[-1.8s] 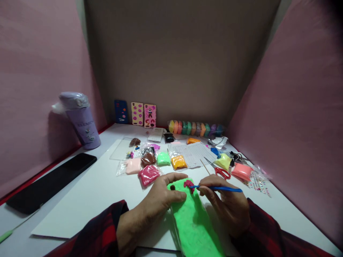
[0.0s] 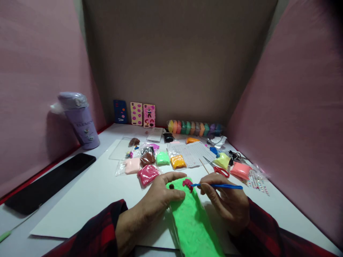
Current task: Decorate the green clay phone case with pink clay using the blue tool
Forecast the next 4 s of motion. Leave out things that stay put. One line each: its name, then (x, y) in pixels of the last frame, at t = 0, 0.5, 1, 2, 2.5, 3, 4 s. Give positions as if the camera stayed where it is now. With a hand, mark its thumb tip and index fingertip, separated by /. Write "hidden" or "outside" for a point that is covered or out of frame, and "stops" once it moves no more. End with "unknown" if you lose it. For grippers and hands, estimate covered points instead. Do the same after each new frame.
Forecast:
blue sculpting tool: (216, 186) (216, 187) (217, 188) (216, 192) (218, 192) (214, 192) (220, 193)
right hand: (204, 184)/(202, 188) (205, 185)/(202, 190) (205, 187)/(201, 191) (203, 190)/(200, 193) (204, 188)/(201, 192) (202, 190)/(199, 195) (206, 190)/(202, 195)

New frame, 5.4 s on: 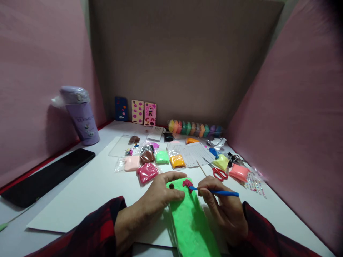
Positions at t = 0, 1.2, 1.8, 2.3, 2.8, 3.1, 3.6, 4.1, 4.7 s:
blue sculpting tool: (213, 191) (214, 191) (221, 191) (219, 191) stops

